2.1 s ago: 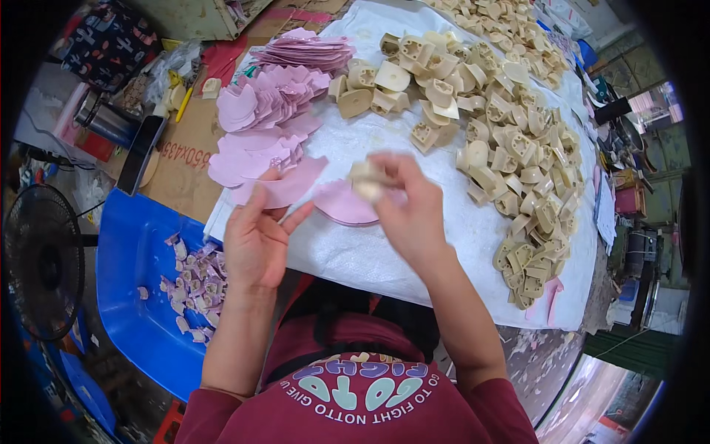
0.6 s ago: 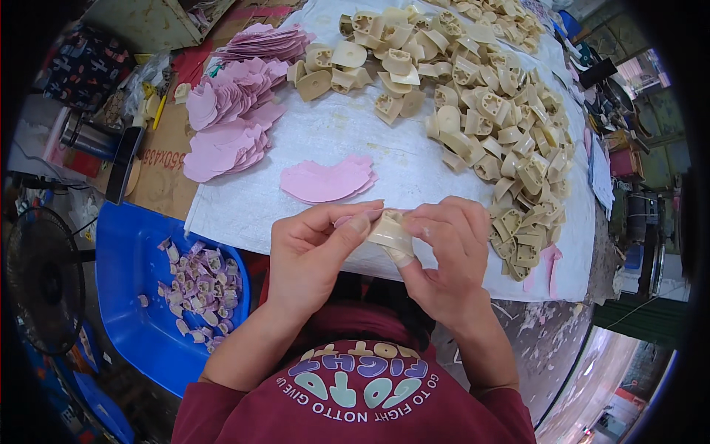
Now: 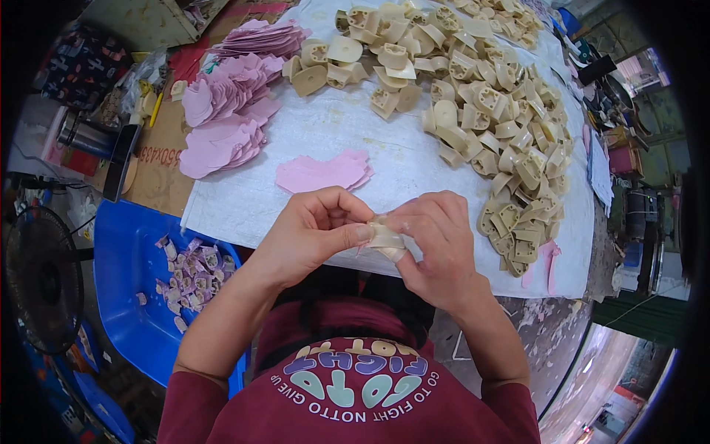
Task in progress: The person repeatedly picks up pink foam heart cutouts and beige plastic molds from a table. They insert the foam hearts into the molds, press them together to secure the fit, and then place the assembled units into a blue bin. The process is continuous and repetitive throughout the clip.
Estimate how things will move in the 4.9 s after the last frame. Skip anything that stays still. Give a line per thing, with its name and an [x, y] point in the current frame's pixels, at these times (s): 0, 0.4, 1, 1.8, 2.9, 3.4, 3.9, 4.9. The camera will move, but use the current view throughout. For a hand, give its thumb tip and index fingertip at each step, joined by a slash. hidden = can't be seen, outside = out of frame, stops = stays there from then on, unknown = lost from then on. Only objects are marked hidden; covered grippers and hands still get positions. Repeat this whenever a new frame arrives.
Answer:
pink glitter cutout: [367, 239] [361, 232] [379, 238] [406, 248] [394, 237] [373, 230] [376, 212] [374, 224]
beige plastic mold: [384, 235] [378, 230] [382, 233] [385, 262] [391, 248] [379, 237] [378, 225] [382, 227]
left hand: [369, 234]/[373, 221] [371, 207]/[379, 193] [367, 222]/[369, 218] [361, 273]/[371, 269] [397, 241]/[391, 233] [382, 233]/[378, 219] [349, 214]/[372, 175] [382, 249]/[355, 159]
right hand: [398, 242]/[397, 227] [382, 243]/[388, 226] [376, 247]/[386, 232] [425, 256]/[404, 241] [409, 247]/[408, 232] [394, 244]/[390, 234] [394, 228]/[390, 186] [382, 248]/[368, 198]

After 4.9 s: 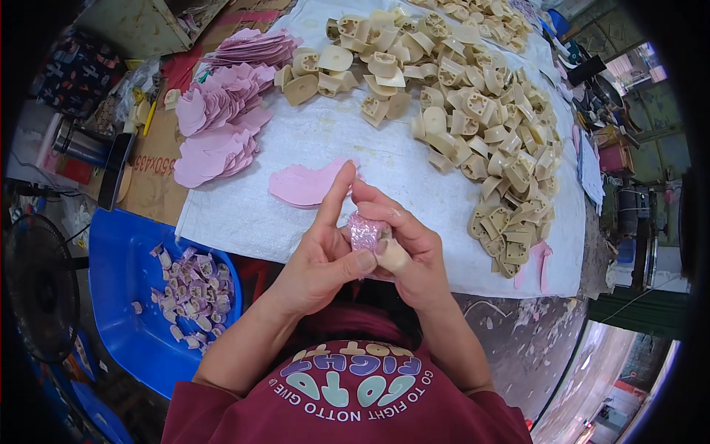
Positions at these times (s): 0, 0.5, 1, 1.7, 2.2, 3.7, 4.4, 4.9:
pink glitter cutout: [364, 232] [378, 257] [373, 255] [383, 214] [379, 214] hidden hidden hidden
beige plastic mold: [372, 235] [380, 255] [376, 247] [384, 228] [376, 231] hidden hidden hidden
pink glitter cutout: [307, 185] [307, 185] [307, 185] [307, 185] [307, 185] [336, 192] [416, 146] [412, 155]
beige plastic mold: hidden hidden hidden hidden hidden hidden [409, 187] [400, 227]
left hand: [373, 257]/[345, 169] [349, 259]/[403, 204] [370, 266]/[371, 231] [395, 241]/[370, 214] [386, 244]/[363, 217] [329, 194]/[345, 186] [397, 137]/[412, 137] [386, 150]/[397, 153]
right hand: [372, 255]/[358, 207] [394, 235]/[378, 232] [394, 237]/[383, 227] [409, 221]/[392, 207] [389, 231]/[384, 195] [375, 214]/[375, 194] [409, 221]/[423, 197] [427, 217]/[423, 210]

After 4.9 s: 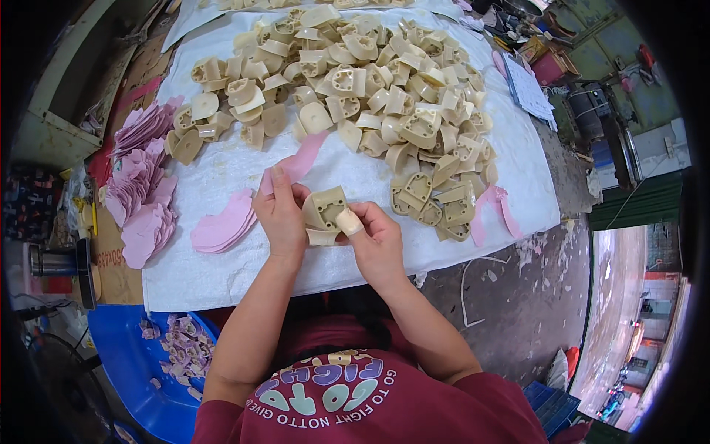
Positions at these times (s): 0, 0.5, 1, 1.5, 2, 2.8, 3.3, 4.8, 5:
pink glitter cutout: [297, 163] [285, 135] [267, 146] [255, 185] [251, 199] [252, 242] [251, 246] [282, 270] [279, 267]
beige plastic mold: [319, 234] [299, 177] [284, 175] [278, 223] [268, 267] [282, 268] [287, 270] [297, 256] [301, 250]
beige plastic mold: [326, 209] [311, 181] [445, 175] [451, 186] stops
left hand: [276, 167]/[295, 163] [265, 141]/[283, 137] [247, 151]/[273, 142] [224, 205]/[260, 190] [221, 213]/[250, 189] [236, 237]/[262, 218] [238, 241]/[269, 222] [291, 254]/[292, 241] [281, 240]/[292, 226]
right hand: [340, 215]/[337, 209] [317, 184]/[320, 174] [432, 197]/[449, 177] [424, 215]/[449, 178] [285, 268]/[277, 248] [303, 270]/[288, 250] [304, 272]/[296, 253] [313, 259]/[299, 247] [305, 264]/[302, 241]

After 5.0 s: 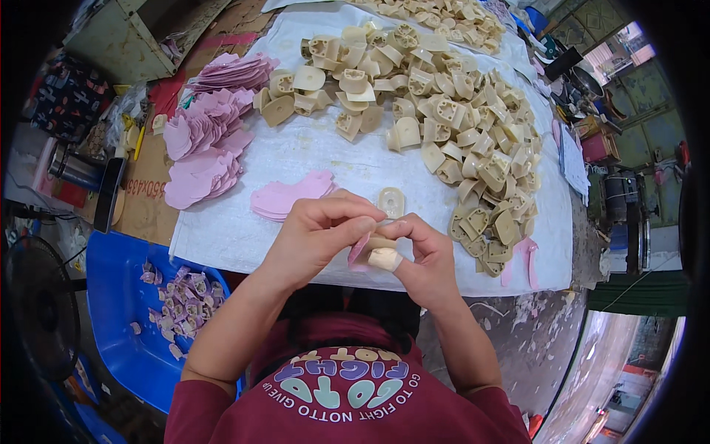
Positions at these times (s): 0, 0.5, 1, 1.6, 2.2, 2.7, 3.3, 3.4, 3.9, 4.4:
pink glitter cutout: [358, 252] [366, 263] [372, 231] [386, 249] [363, 249] [366, 252] [366, 222] [345, 244] [355, 242] [348, 250]
beige plastic mold: [378, 243] [384, 238] [348, 238] [372, 259] [370, 250] [369, 254] [369, 228] [352, 235] [350, 256] [343, 240]
left hand: [367, 228]/[378, 219] [364, 233]/[369, 228] [339, 252]/[336, 241] [354, 277]/[364, 264] [367, 257]/[366, 243] [368, 254]/[363, 244] [355, 237]/[353, 212] [339, 222]/[354, 206] [337, 225]/[338, 191] [335, 218]/[342, 189]
right hand: [375, 257]/[379, 235] [374, 251]/[378, 237] [376, 284]/[422, 192] [402, 257]/[381, 235] [371, 257]/[377, 245] [379, 251]/[377, 241] [382, 242]/[381, 228] [369, 257]/[368, 234] [356, 246]/[343, 215] [345, 256]/[339, 217]

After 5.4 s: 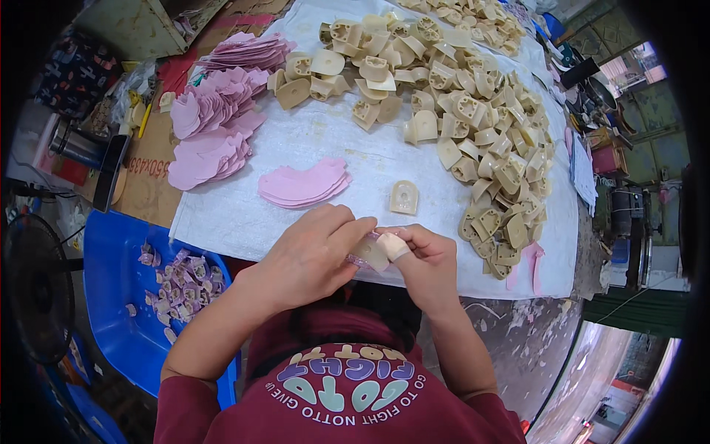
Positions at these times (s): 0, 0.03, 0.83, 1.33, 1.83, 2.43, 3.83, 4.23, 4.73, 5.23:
pink glitter cutout: [367, 249] [366, 249] [381, 219] [373, 212] [180, 245] hidden hidden hidden hidden hidden
beige plastic mold: [372, 253] [371, 253] [379, 234] [372, 227] [181, 253] hidden hidden hidden hidden hidden
beige plastic mold: [404, 198] [404, 198] [404, 198] [404, 198] [404, 198] hidden [364, 243] [368, 225] [367, 233] [363, 255]
pink glitter cutout: [304, 184] [304, 184] [304, 184] [304, 184] [304, 184] [310, 180] [342, 212] [351, 209] [360, 225] [348, 260]
left hand: [348, 263]/[376, 220] [346, 263]/[371, 224] [383, 249]/[365, 216] [378, 243]/[360, 208] [189, 256]/[166, 234] [287, 203]/[278, 162] [322, 201]/[354, 195] [337, 214]/[352, 206] [356, 237]/[356, 228] [359, 247]/[369, 212]
right hand: [388, 241]/[377, 231] [386, 242]/[376, 232] [410, 219]/[388, 205] [388, 225]/[378, 199] [317, 210]/[316, 190] [352, 186]/[354, 177] [376, 254]/[383, 233] [386, 244]/[389, 223] [375, 249]/[374, 229] [377, 261]/[373, 245]

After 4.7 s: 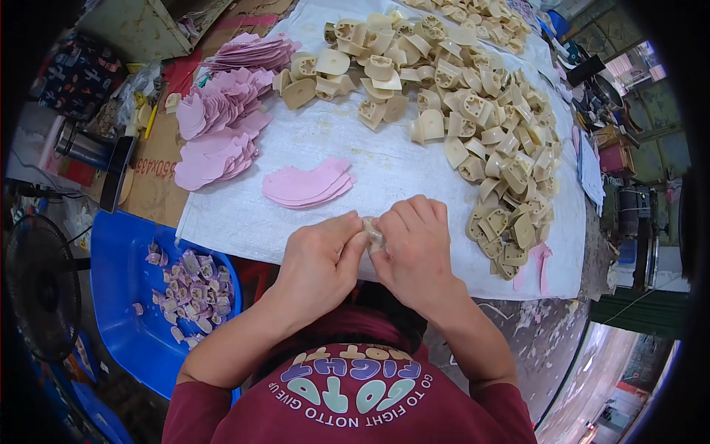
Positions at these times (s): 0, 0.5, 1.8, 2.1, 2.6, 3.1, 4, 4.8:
beige plastic mold: [374, 234] [370, 255] [383, 271] [387, 257] [375, 239] [380, 254] [371, 240] [367, 226]
pink glitter cutout: [367, 225] [355, 261] [404, 251] [402, 251] [362, 246] [380, 268] [366, 223] [363, 217]
left hand: [363, 238]/[363, 228] [367, 248]/[377, 212] [365, 286]/[371, 281] [368, 273]/[376, 265] [368, 251]/[370, 239] [380, 248]/[373, 239] [355, 222]/[366, 185] [358, 218]/[357, 174]
right hand: [382, 250]/[381, 229] [384, 262]/[381, 246] [425, 265]/[409, 234] [421, 264]/[405, 247] [384, 250]/[390, 228] [392, 246]/[390, 234] [379, 242]/[367, 200] [372, 243]/[366, 204]

